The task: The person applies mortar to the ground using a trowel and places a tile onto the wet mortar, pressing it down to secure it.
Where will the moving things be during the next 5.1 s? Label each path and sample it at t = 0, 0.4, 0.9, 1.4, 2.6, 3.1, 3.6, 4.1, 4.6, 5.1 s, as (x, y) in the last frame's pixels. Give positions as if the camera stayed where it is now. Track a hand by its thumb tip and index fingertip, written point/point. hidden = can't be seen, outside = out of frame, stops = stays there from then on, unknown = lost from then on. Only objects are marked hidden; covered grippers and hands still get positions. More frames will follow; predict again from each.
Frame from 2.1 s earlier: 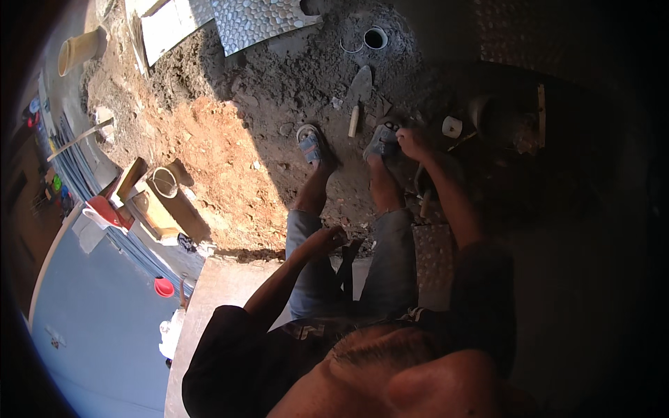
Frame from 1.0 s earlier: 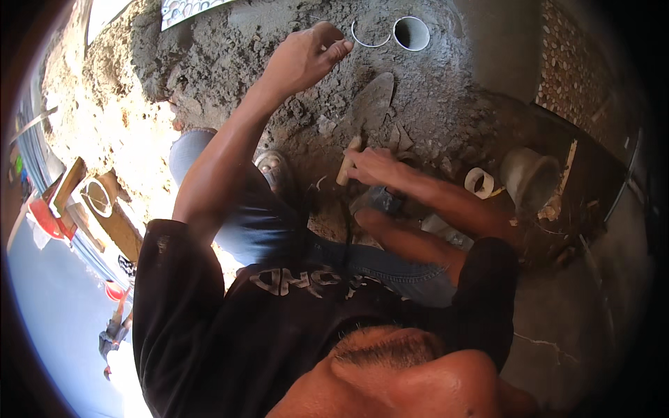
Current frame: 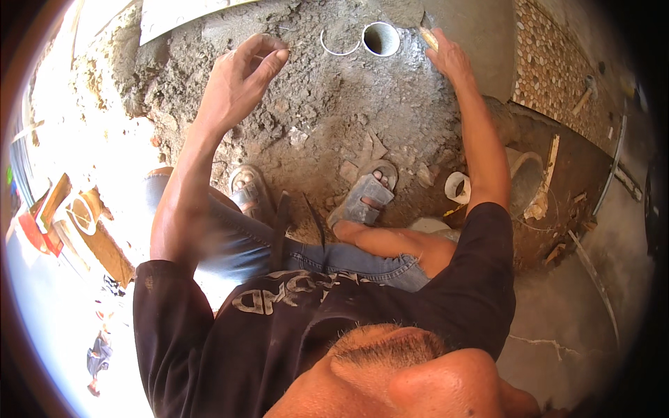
trowel with wooden handle: (422, 25) (420, 98) (429, 40) (433, 57) (396, 5) outside (362, 17) (389, 7) outside outside
left hand: (288, 54)/(280, 53) (317, 73)/(307, 67) (307, 93)/(294, 82) (322, 122)/(315, 105) (283, 164)/(280, 137) (290, 165)/(284, 140) (296, 167)/(293, 142) (291, 166)/(286, 141) (310, 171)/(315, 145) (308, 175)/(313, 148)
right hand: (433, 53)/(437, 38) (428, 132)/(437, 118) (429, 71)/(440, 61) (434, 98)/(446, 89) (410, 33)/(414, 18) (409, 31)/(412, 19) (402, 33)/(396, 18) (410, 27)/(408, 17) (423, 18)/(425, 7) (411, 20)/(412, 7)

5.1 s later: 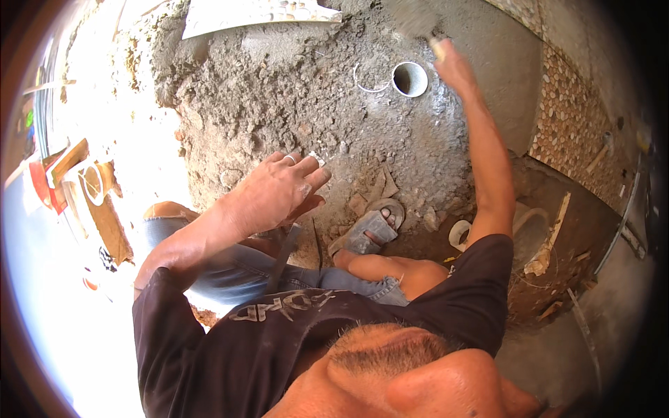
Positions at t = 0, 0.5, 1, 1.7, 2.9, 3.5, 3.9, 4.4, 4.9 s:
trowel with wooden handle: (423, 29) (397, 46) (402, 46) (432, 50) (453, 37) (410, 53) (412, 33) (391, 55) (368, 93)
left hand: (315, 201)/(325, 176) (323, 205)/(323, 182) (323, 208)/(327, 184) (316, 211)/(322, 192) (325, 210)/(334, 186) (329, 209)/(337, 186) (328, 211)/(335, 187) (330, 212)/(336, 189) (328, 218)/(336, 196)
right hand: (440, 63)/(443, 50) (435, 71)/(436, 57) (430, 75)/(429, 62) (430, 83)/(441, 78) (448, 75)/(455, 66) (436, 75)/(438, 63) (434, 67)/(437, 54) (433, 74)/(427, 63) (377, 122)/(384, 115)

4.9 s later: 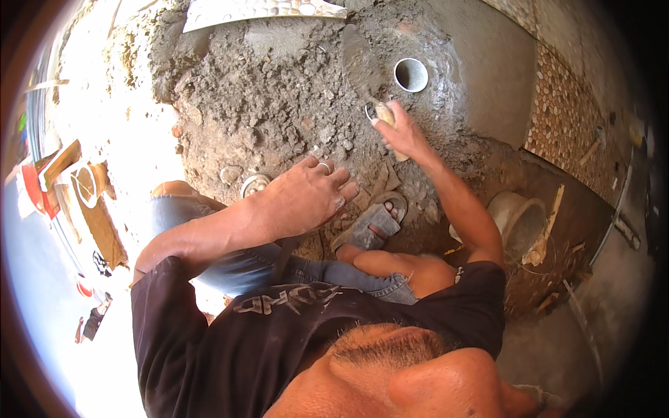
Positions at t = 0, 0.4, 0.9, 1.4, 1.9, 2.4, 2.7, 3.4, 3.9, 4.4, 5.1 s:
trowel with wooden handle: (370, 89) (421, 51) (416, 49) (391, 79) (388, 67) (437, 131) (422, 122) (408, 122) (455, 98) (443, 54) (449, 36)
left hand: (338, 210)/(346, 187) (342, 208)/(347, 188) (342, 209)/(351, 191) (339, 216)/(349, 197) (340, 209)/(351, 192) (343, 206)/(348, 188) (345, 213)/(352, 197) (339, 220)/(344, 201) (335, 217)/(343, 196) stops
right hand: (380, 117)/(386, 110) (415, 72)/(426, 64) (430, 63)/(428, 53) (412, 103)/(414, 94) (381, 74)/(382, 84) (429, 150)/(433, 155) (424, 147)/(434, 143) (424, 143)/(431, 139) (448, 113)/(457, 114) (443, 74)/(452, 75) (438, 64)/(447, 64)

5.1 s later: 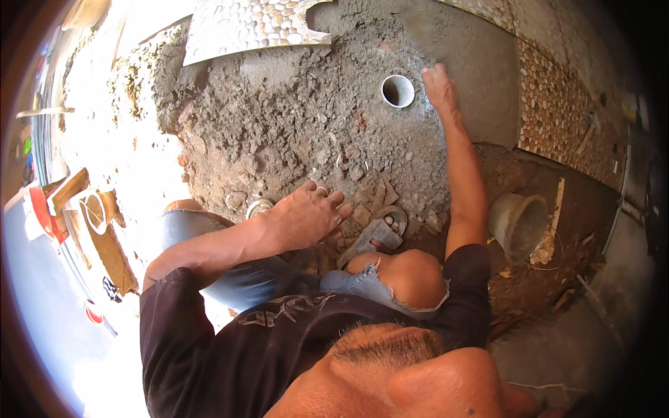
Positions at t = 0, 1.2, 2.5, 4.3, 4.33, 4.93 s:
trowel with wooden handle: (426, 48) (426, 65) (438, 78) (396, 163) (390, 162) (431, 101)
left hand: (335, 229)/(342, 210) (331, 231)/(339, 210) (338, 230)/(340, 212) (325, 232)/(332, 215) (326, 231)/(334, 214) (321, 234)/(333, 217)
right hand: (419, 77)/(429, 76) (427, 91)/(434, 85) (431, 99)/(440, 97) (399, 179)/(404, 183) (390, 182)/(396, 185) (436, 121)/(443, 127)

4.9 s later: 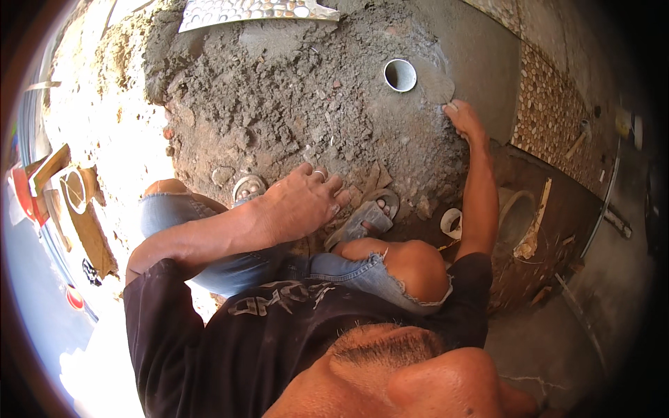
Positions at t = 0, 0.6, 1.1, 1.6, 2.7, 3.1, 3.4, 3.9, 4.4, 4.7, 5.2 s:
trowel with wooden handle: (441, 89) (438, 58) (418, 40) (393, 49) (451, 75) (422, 49) (397, 40) (410, 61) (395, 94) (426, 142) (429, 72)
left hand: (329, 211)/(341, 194) (333, 216)/(338, 197) (332, 213)/(339, 194) (332, 217)/(337, 201) (338, 215)/(346, 200) (341, 202)/(354, 191) (331, 193)/(340, 185) (353, 192)/(355, 190) (348, 196)/(349, 193) (349, 203)/(349, 201) (353, 208)/(353, 206)
right hand: (444, 109)/(450, 116) (434, 76)/(442, 80) (422, 60)/(429, 60) (407, 69)/(416, 61) (461, 97)/(464, 86) (441, 61)/(447, 66) (423, 55)/(424, 55) (424, 86)/(425, 74) (395, 129)/(410, 117) (418, 176)/(436, 163) (431, 85)/(437, 92)

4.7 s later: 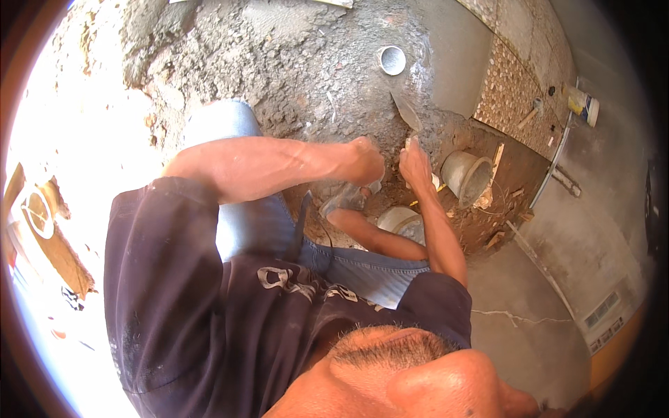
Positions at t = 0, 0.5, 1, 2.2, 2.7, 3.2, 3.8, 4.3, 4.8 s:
trowel with wooden handle: (410, 120) (427, 68) (405, 57) (430, 128) (448, 82) (460, 89) (425, 129) (421, 142) (405, 168)
left hand: (360, 178)/(358, 175) (362, 181)/(359, 179) (362, 173)/(359, 169) (350, 179)/(365, 168) (332, 166)/(333, 149) (332, 166)/(331, 149) (348, 167)/(345, 151) (353, 176)/(361, 160) (356, 172)/(365, 155)
right hand: (404, 149)/(416, 137) (425, 78)/(426, 82) (419, 69)/(419, 71) (427, 155)/(434, 138) (434, 88)/(433, 88) (437, 86)/(435, 85) (392, 143)/(396, 136) (367, 152)/(371, 137) (409, 157)/(418, 153)

